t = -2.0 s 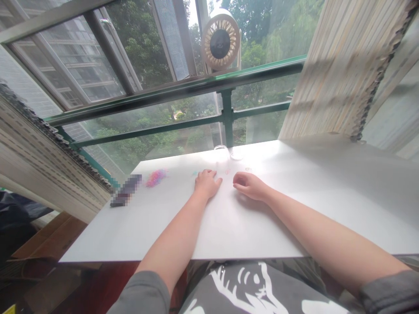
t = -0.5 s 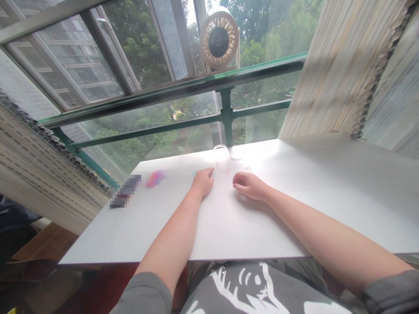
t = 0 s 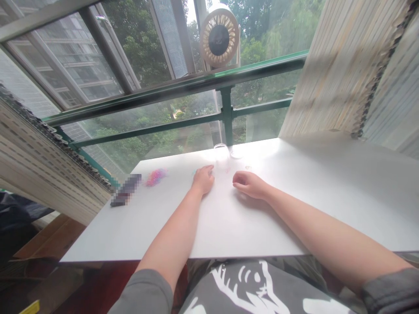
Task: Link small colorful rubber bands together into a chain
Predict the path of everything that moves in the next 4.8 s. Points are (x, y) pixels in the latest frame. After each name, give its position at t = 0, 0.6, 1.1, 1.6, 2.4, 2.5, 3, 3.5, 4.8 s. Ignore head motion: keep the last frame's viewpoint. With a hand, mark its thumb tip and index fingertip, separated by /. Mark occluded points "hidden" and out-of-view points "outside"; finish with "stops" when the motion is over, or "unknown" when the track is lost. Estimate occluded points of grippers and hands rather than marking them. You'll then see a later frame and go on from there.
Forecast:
small pink rubber band: hidden (209, 174) (208, 175) (208, 174) (214, 177) (213, 177) (215, 174) (218, 175) (227, 185)
left hand: (211, 176)/(214, 167) (209, 180)/(210, 171) (209, 181)/(208, 170) (209, 180)/(208, 169) (214, 180)/(216, 174) (213, 180)/(215, 174) (215, 176)/(212, 173) (218, 175)/(219, 177) (225, 186)/(228, 182)

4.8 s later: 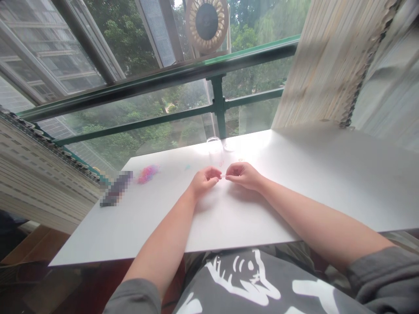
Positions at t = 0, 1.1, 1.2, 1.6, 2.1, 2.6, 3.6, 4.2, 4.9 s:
left hand: (218, 179)/(222, 175) (220, 180)/(222, 180) (221, 180)/(222, 181) (220, 180)/(223, 181) (201, 168)/(202, 167) (199, 172)/(199, 167) (203, 173)/(201, 169) (193, 166)/(192, 164) (180, 182)/(169, 177)

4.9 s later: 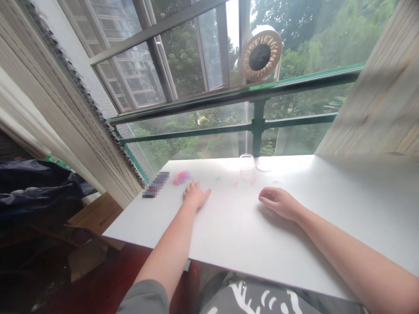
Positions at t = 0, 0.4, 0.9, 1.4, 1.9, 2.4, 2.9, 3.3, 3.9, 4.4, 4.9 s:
small pink-purple rubber band: hidden hidden hidden hidden (210, 183) (240, 190) (257, 198) hidden hidden hidden hidden
left hand: (210, 190)/(200, 183) (206, 183)/(197, 179) (203, 183)/(194, 179) (203, 184)/(196, 180) (209, 185)/(210, 183) (241, 191)/(238, 188) (259, 199)/(253, 197) stops

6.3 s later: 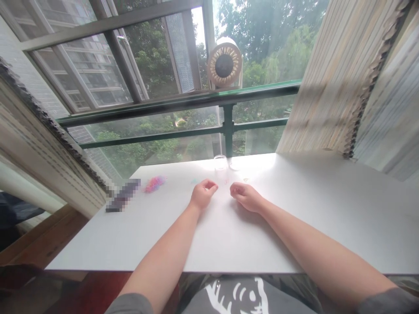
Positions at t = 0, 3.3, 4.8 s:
left hand: (217, 187)/(216, 187) (208, 228)/(228, 222) (191, 183)/(190, 180)

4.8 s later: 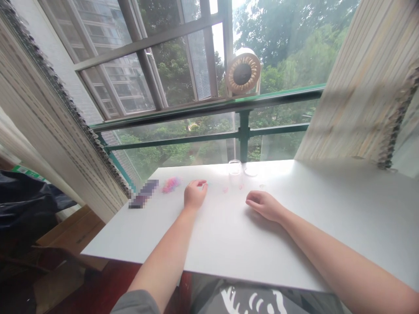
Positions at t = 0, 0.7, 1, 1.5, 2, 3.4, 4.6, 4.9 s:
small rubber band chain: hidden (250, 190) (250, 196) (248, 199) stops
left hand: (206, 186)/(206, 182) (249, 191)/(246, 188) (249, 199)/(248, 196) (249, 200)/(248, 197) (249, 201)/(248, 198) (246, 198)/(245, 196) (244, 198)/(245, 200) (244, 199)/(245, 201)
right hand: (249, 202)/(249, 206) (250, 195)/(249, 193) (250, 196)/(250, 199) (249, 200)/(249, 201) (249, 200)/(251, 201) (249, 201)/(248, 201) stops

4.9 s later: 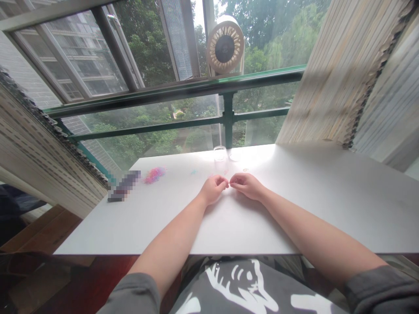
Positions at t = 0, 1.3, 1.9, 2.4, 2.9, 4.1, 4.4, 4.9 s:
small rubber band chain: (229, 183) (230, 184) (239, 176) (249, 171) (248, 170) hidden hidden hidden
left hand: (227, 183)/(228, 185) (228, 183)/(227, 185) (228, 184)/(227, 185) (228, 185)/(227, 185) (228, 185)/(227, 185) (231, 195)/(230, 195) (211, 187)/(207, 185) (185, 178)/(176, 174)
right hand: (232, 186)/(231, 186) (233, 185)/(233, 186) (242, 177)/(240, 178) (253, 172)/(251, 172) (252, 171)/(250, 171) (236, 192)/(243, 193) stops

